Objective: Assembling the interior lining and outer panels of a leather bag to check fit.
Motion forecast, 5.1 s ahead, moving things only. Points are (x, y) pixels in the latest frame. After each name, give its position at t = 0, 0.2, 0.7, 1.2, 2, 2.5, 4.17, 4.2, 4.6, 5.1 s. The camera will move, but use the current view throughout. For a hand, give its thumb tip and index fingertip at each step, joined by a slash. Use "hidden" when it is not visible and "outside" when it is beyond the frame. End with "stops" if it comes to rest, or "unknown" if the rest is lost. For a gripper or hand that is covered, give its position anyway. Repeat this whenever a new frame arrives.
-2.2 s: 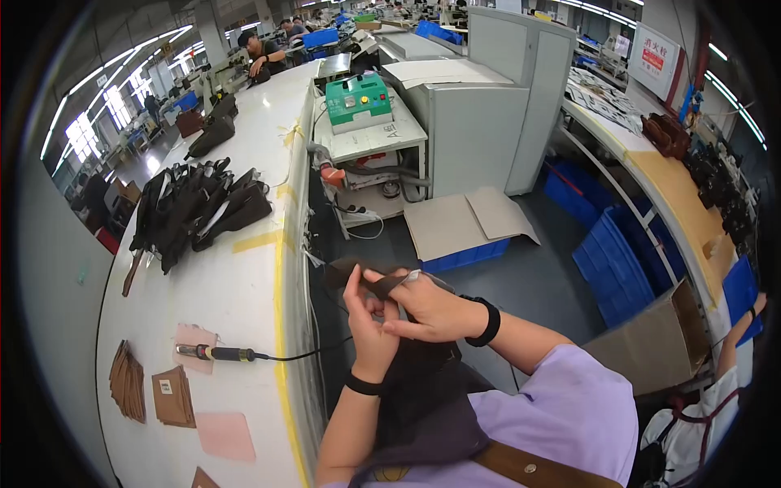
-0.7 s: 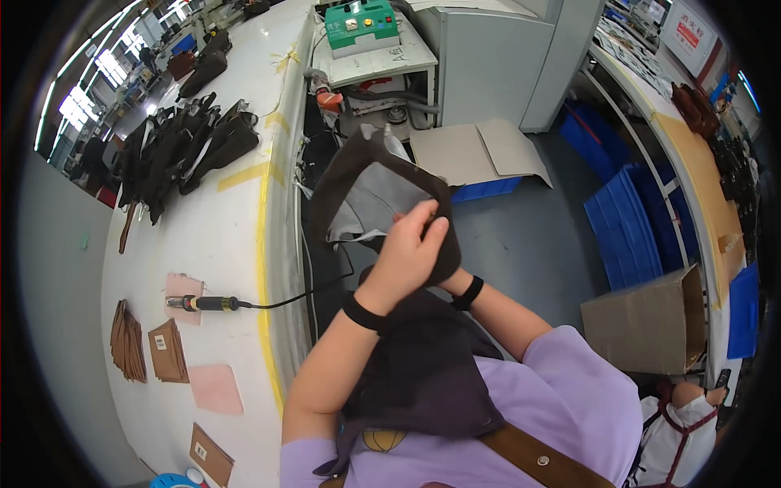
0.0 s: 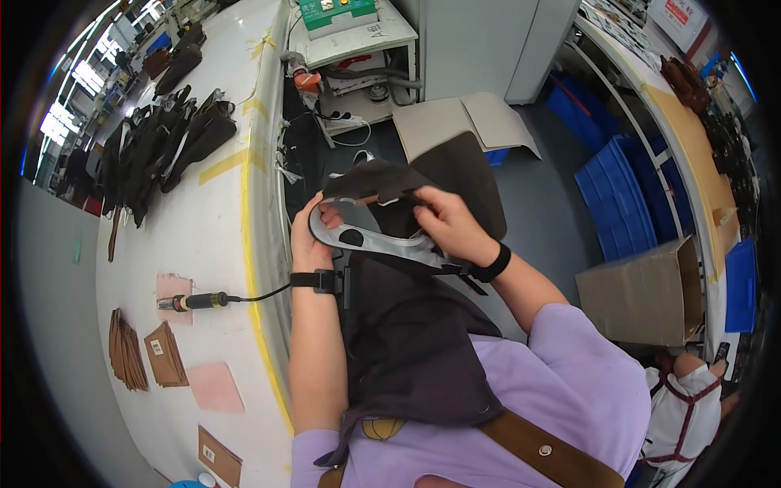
dark brown bag with light gray lining: (415, 213) (413, 209) (423, 260) (411, 266) (402, 182) (409, 179) (417, 194) (425, 190) (429, 136) (411, 176)
left hand: (318, 193)/(321, 195) (333, 209)/(342, 208) (418, 239)/(412, 193) (361, 299)/(363, 283) (412, 245)/(408, 243) (372, 241)/(375, 222) (401, 253)/(399, 244) (429, 263)/(423, 250) (472, 256)/(475, 246) (364, 217)/(377, 209)
right hand: (419, 212)/(407, 203) (444, 191)/(431, 188) (407, 225)/(393, 210) (388, 304)/(383, 299) (429, 164)/(416, 154) (492, 107)/(478, 98) (458, 128)/(423, 125) (459, 130)/(424, 123) (473, 97)/(437, 91) (460, 103)/(446, 100)

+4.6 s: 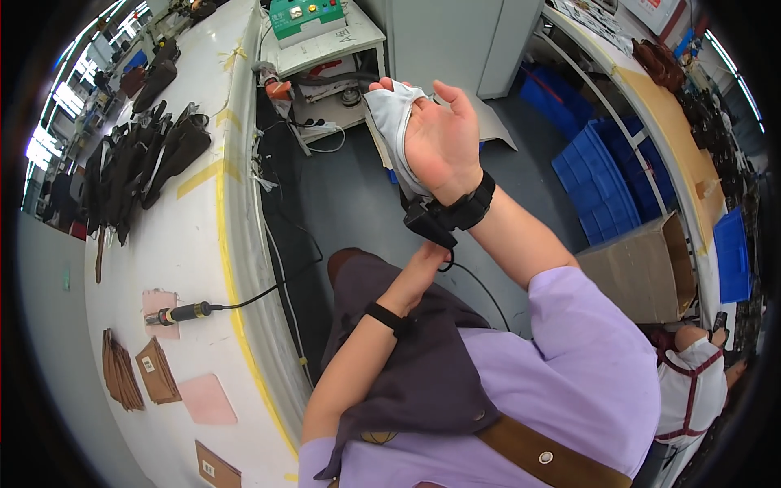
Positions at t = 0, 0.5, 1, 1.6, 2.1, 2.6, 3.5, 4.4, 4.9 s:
dark brown bag with light gray lining: (393, 128) (377, 169) (362, 156) (352, 164) (351, 175) (357, 184) (395, 266) (380, 274) (382, 277)
left hand: (448, 245)/(451, 236) (334, 214)/(348, 206) (324, 210)/(334, 214) (373, 241)/(347, 223) (280, 202)/(298, 195) (270, 189)/(300, 165) (345, 291)/(349, 274) (339, 305)/(331, 308) (336, 308)/(316, 296)
right hand: (430, 84)/(395, 82) (420, 93)/(408, 92) (434, 73)/(419, 73) (390, 110)/(353, 122) (429, 106)/(405, 86) (431, 191)/(424, 130) (442, 234)/(432, 225) (435, 245)/(438, 241) (439, 254)/(424, 235)

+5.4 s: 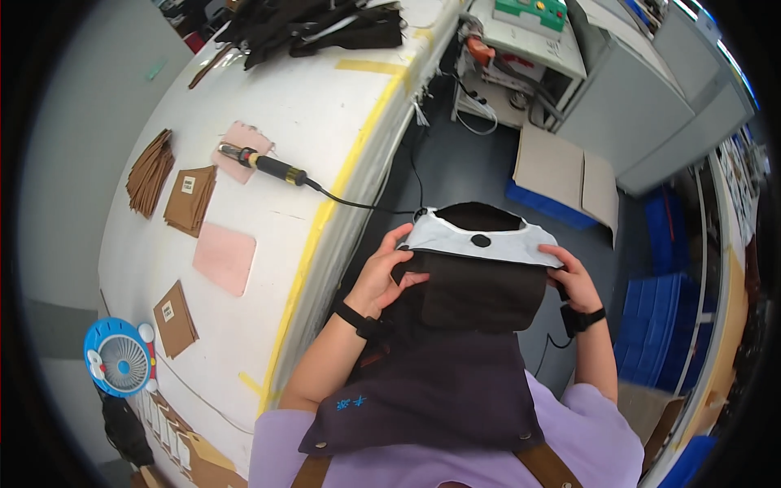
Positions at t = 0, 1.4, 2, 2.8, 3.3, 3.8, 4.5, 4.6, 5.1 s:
dark brown bag with light gray lining: (481, 253) (243, 319) (244, 318) (243, 320) (245, 322) (244, 322) (240, 325) (235, 323) (245, 312)
corded soldering iron: (262, 163) (262, 163) (262, 163) (263, 149) (266, 150) (275, 135) (284, 134) stops
scorched pink pad: (242, 150) (242, 150) (242, 150) (242, 150) (245, 143) (243, 133) stops
stack of brown labeled pockets: (190, 199) (190, 199) (190, 199) (190, 199) (190, 199) (190, 199) (185, 169) stops
brown labeled pocket piece: (174, 318) (174, 318) (174, 318) (174, 318) (174, 318) (174, 318) (174, 318) (174, 318) (171, 335)
left hand: (409, 254)/(413, 226) (240, 386)/(217, 366) (242, 382)/(219, 367) (242, 383)/(219, 369) (242, 384)/(220, 372) (242, 384)/(219, 371) (244, 391)/(218, 375) (245, 389)/(216, 372) (192, 370)/(177, 350)
right hand: (551, 272)/(540, 249) (257, 203)/(251, 194) (266, 201)/(250, 190) (254, 162)/(256, 132) (262, 188)/(262, 181) (264, 180)/(263, 169) (205, 188)/(192, 180) (196, 214)/(187, 210) (242, 287)/(218, 281)

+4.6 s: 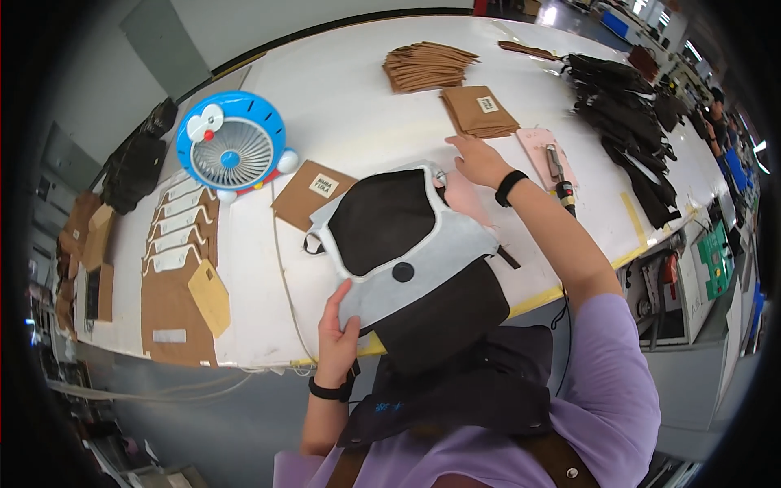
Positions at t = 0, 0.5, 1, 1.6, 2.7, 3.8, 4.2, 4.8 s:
dark brown bag with light gray lining: (406, 268) (414, 265) (422, 241) (422, 239) (414, 281) (385, 279) (392, 293) (406, 264)
plain pink pad: (465, 198) (465, 198) (465, 198) (465, 198) hidden (478, 194) (482, 184) (482, 184)
brown labeled pocket piece: (311, 194) (313, 194) (269, 225) stops
left hand: (358, 322)/(346, 282) (310, 246)/(318, 217) (266, 268)/(271, 248) (407, 317)/(404, 274) (334, 244)/(346, 238) (311, 282)/(304, 262) (344, 341)/(327, 317) (350, 301)/(332, 260)
right hand: (458, 156)/(450, 140) (444, 254)/(430, 225) (453, 215)/(447, 189) (481, 197)/(484, 197) (464, 211)/(446, 186) (486, 219)/(487, 190) (472, 276)/(472, 253) (488, 246)/(494, 214)

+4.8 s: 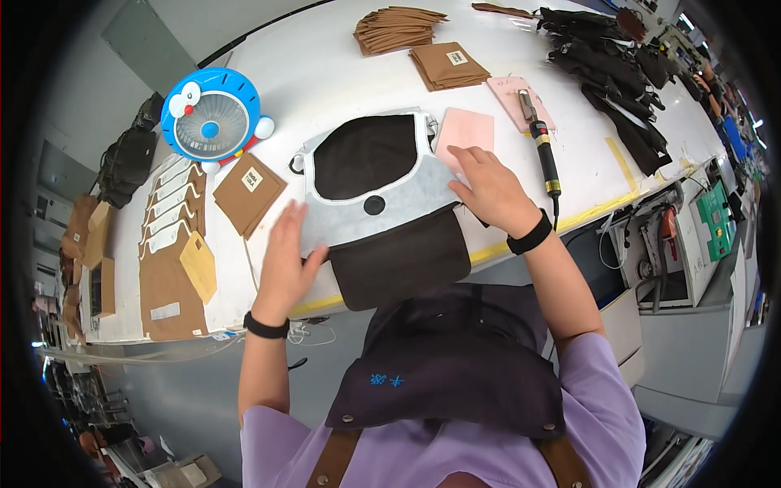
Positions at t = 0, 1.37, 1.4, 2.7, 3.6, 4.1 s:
dark brown bag with light gray lining: (378, 210) (378, 149) stops
dark brown bag with light gray lining: hidden hidden hidden (592, 26) (617, 76) (620, 80)
left hand: (321, 248)/(300, 206) (351, 281)/(340, 233) (347, 280)/(338, 232) (365, 248)/(336, 209) (370, 243)/(340, 202) (366, 242)/(337, 198)
right hand: (458, 183)/(461, 152) (557, 286)/(532, 265) (579, 350)/(574, 334) (611, 36)/(615, 26) (627, 110)/(641, 87) (662, 77)/(659, 79)

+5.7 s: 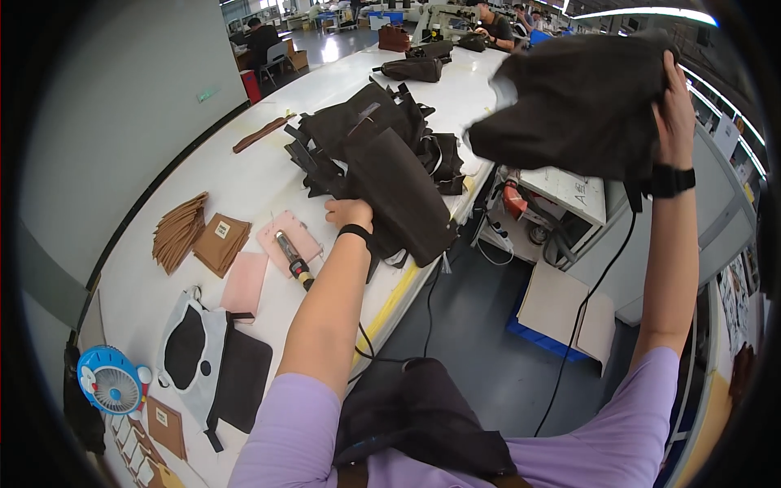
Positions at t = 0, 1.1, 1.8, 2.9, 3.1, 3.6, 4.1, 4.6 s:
dark brown bag with light gray lining: (574, 107) (557, 303) (554, 338) (506, 417) (494, 417) (503, 387) (509, 407) (513, 386)
dark brown bag panel with flap: (397, 185) (393, 219) stops
left hand: (359, 202)/(337, 201) (457, 267)/(460, 221) (566, 300)/(570, 291) (517, 377)/(522, 371) (504, 394)/(511, 390) (493, 427)/(518, 411) (467, 344)/(473, 335) (466, 377)/(469, 352)
right hand: (665, 59)/(661, 48) (645, 250)/(640, 240) (636, 339)/(628, 332) (507, 393)/(555, 362) (499, 402)/(538, 363) (517, 364)/(517, 352) (582, 399)/(582, 384) (545, 407)/(549, 390)

